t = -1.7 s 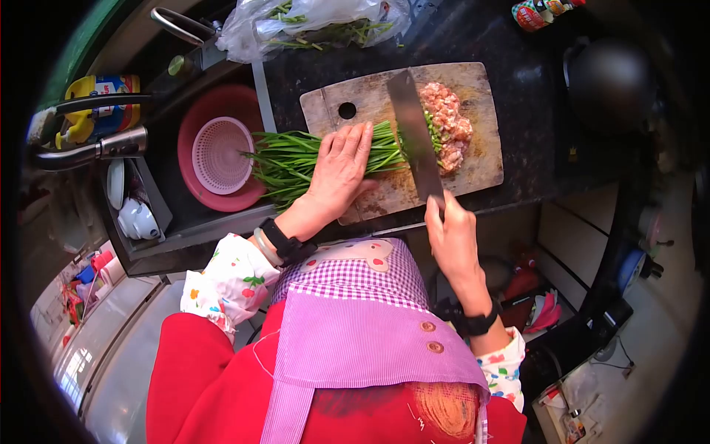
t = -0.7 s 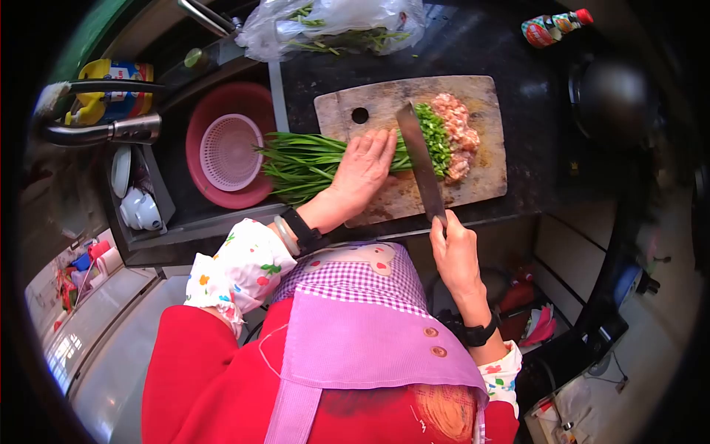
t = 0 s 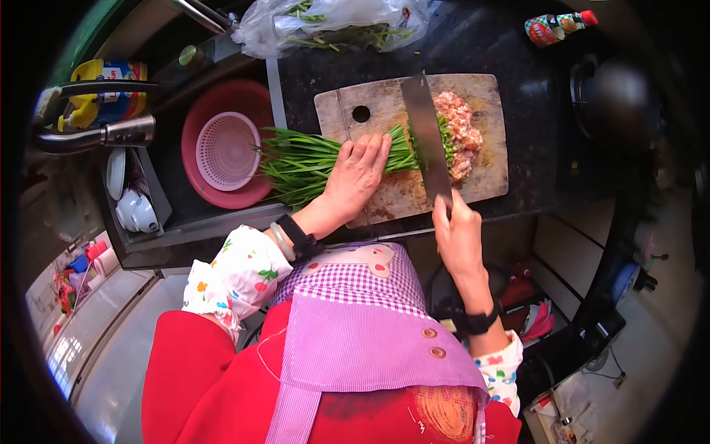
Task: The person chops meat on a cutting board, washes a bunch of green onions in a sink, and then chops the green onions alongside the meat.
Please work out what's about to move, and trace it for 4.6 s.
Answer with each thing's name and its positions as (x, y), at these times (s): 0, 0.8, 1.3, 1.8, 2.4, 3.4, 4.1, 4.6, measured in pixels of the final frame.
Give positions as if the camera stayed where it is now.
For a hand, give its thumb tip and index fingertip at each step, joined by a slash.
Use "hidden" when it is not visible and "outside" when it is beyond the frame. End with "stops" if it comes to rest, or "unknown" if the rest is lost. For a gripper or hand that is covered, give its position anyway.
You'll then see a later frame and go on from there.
steel cleaver: (427, 141) (413, 169) (437, 128) (415, 159) (414, 163) (417, 159) (405, 140) (418, 162)
left hand: (372, 168)/(386, 136) (375, 173)/(384, 133) (380, 164)/(393, 132) (374, 170)/(388, 136) (382, 174)/(385, 135) (374, 169)/(387, 138) (384, 177)/(389, 138) (375, 183)/(378, 136)
right hand: (437, 198)/(438, 200) (428, 224)/(431, 226) (441, 186)/(439, 188) (429, 213)/(431, 213) (429, 216)/(431, 218) (429, 211)/(432, 214) (420, 196)/(422, 196) (433, 220)/(435, 222)

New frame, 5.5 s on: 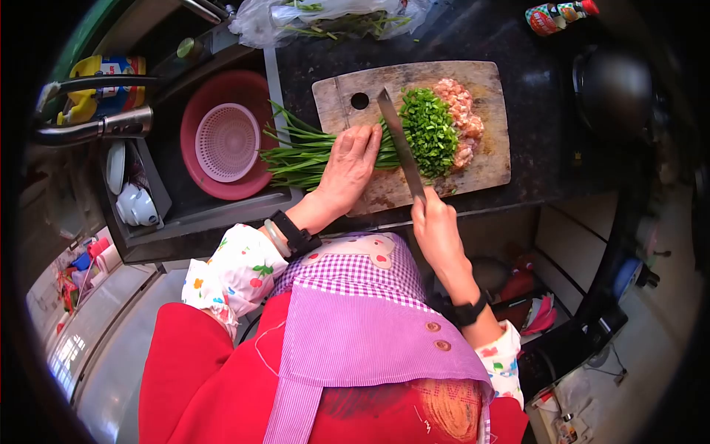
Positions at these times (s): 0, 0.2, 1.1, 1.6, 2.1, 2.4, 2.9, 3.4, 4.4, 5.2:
steel cleaver: (401, 144) (405, 108) (436, 164) (405, 139) (415, 153) (395, 123) (407, 160) (427, 138) (407, 155) (405, 145)
left hand: (365, 159)/(377, 127) (368, 163)/(384, 131) (375, 169)/(385, 129) (375, 168)/(387, 133) (376, 178)/(378, 133) (371, 170)/(378, 133) (368, 170)/(378, 134) (382, 167)/(390, 128) (368, 167)/(377, 135) (373, 171)/(382, 134)
right hand: (416, 196)/(420, 196) (415, 162)/(416, 162) (445, 225)/(445, 228) (421, 191)/(426, 193) (433, 213)/(436, 215) (416, 180)/(418, 183) (422, 212)/(427, 213) (437, 198)/(438, 200) (422, 206)/(425, 207) (419, 195)/(423, 199)

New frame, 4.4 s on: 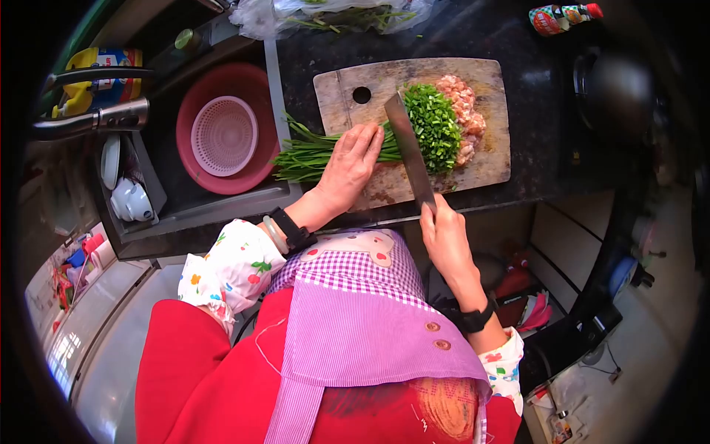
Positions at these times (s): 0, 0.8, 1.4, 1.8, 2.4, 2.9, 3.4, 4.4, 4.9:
steel cleaver: (409, 151) (408, 141) (410, 152) (428, 94) (503, 108) (495, 119) (425, 141) (399, 113) (392, 132)
bunch of green onions: (333, 153) (335, 150) (334, 151) (340, 152) (361, 155) (361, 155) (348, 149) (333, 153) (333, 154)
left hand: (369, 162)/(379, 130) (374, 166)/(384, 129) (375, 165)/(383, 128) (378, 166)/(385, 129) (463, 219)/(467, 212) (439, 188)/(448, 181) (376, 131)/(375, 116) (381, 162)/(387, 134) (374, 163)/(384, 135)
right hand: (424, 202)/(427, 204) (421, 191)/(424, 195) (424, 208)/(429, 210) (439, 151)/(435, 149) (515, 168)/(514, 165) (501, 180)/(501, 179) (441, 202)/(445, 205) (416, 170)/(419, 172) (413, 186)/(416, 188)

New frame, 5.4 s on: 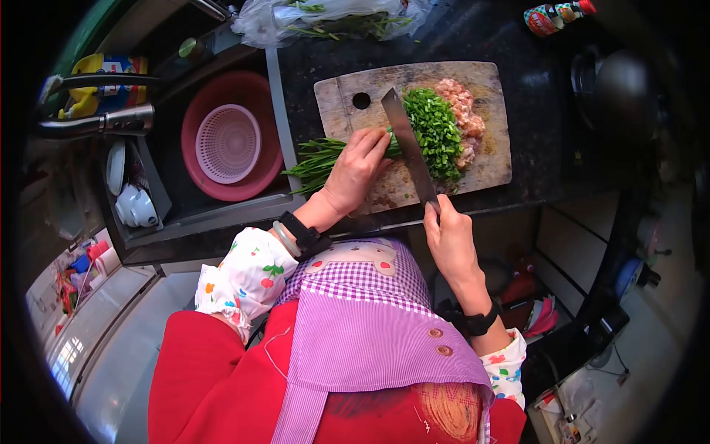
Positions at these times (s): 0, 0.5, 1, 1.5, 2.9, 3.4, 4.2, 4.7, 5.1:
steel cleaver: (409, 147) (415, 129) (418, 143) (403, 146) (394, 150) (421, 136) (374, 173) (371, 160) (421, 163)
bunch of green onions: (336, 159) (341, 156) (344, 153) (340, 157) (336, 161) (346, 162) (353, 157) (357, 152) (367, 144)
left hand: (384, 163)/(391, 135) (385, 167)/(387, 136) (383, 145)/(389, 131) (383, 158)/(387, 135) (372, 165)/(381, 142) (381, 163)/(392, 139) (348, 172)/(347, 147) (348, 171)/(353, 156) (350, 155)/(350, 140)
right hand: (429, 206)/(432, 208) (430, 183)/(432, 188) (431, 202)/(435, 207) (420, 203)/(425, 207) (412, 205)/(416, 206) (431, 195)/(432, 197) (403, 227)/(409, 231) (394, 211)/(397, 210) (426, 224)/(425, 223)

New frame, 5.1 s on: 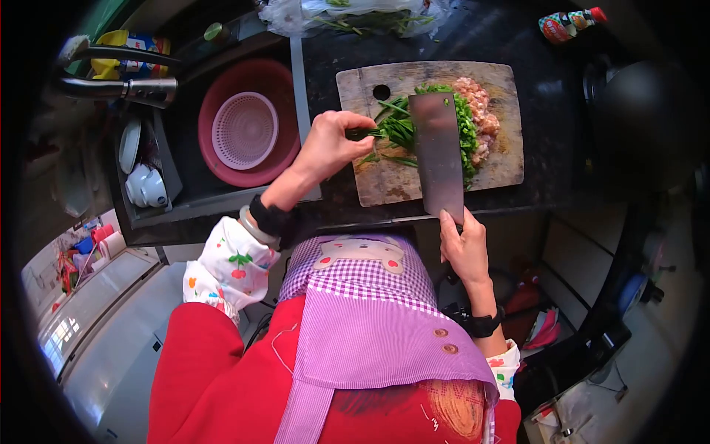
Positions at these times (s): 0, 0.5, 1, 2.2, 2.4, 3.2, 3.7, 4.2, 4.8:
steel cleaver: (437, 154) (392, 164) (424, 161) (451, 170) (448, 167) (429, 139) (431, 140) (427, 130) (430, 147)
left hand: (369, 142)/(369, 127) (362, 153)/(363, 139) (375, 135)/(378, 122) (405, 138)/(409, 123) (405, 164)/(413, 129) (402, 152)/(411, 126) (398, 150)/(410, 126) (400, 148)/(409, 129) (390, 153)/(406, 132)
right hand: (440, 215)/(438, 214) (419, 217)/(425, 219) (435, 220)/(434, 217) (453, 224)/(452, 226) (452, 220)/(453, 221) (439, 192)/(442, 193) (443, 193)/(445, 197) (442, 187)/(444, 193) (442, 202)/(444, 207)

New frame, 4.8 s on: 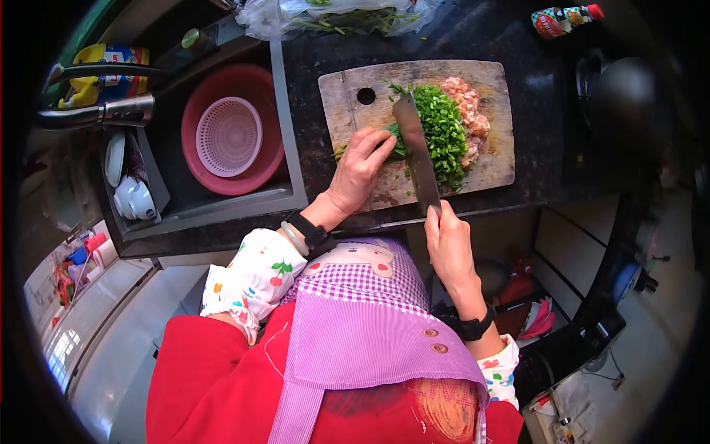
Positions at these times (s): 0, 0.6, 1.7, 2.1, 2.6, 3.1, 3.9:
steel cleaver: (417, 153) (420, 139) (420, 119) (419, 147) (418, 121) (405, 118) (417, 154)
bunch of green onions: (375, 142) (377, 143) (381, 146) (391, 153) (391, 155) (392, 158) (393, 149)
left hand: (376, 160)/(392, 138) (385, 154)/(391, 141) (379, 154)/(389, 140) (393, 159)/(399, 146) (381, 164)/(396, 147) stops
right hand: (430, 209)/(433, 213) (430, 199)/(430, 203) (422, 172)/(421, 177) (433, 204)/(435, 210) (424, 175)/(425, 176) (420, 173)/(421, 178) (431, 213)/(434, 217)

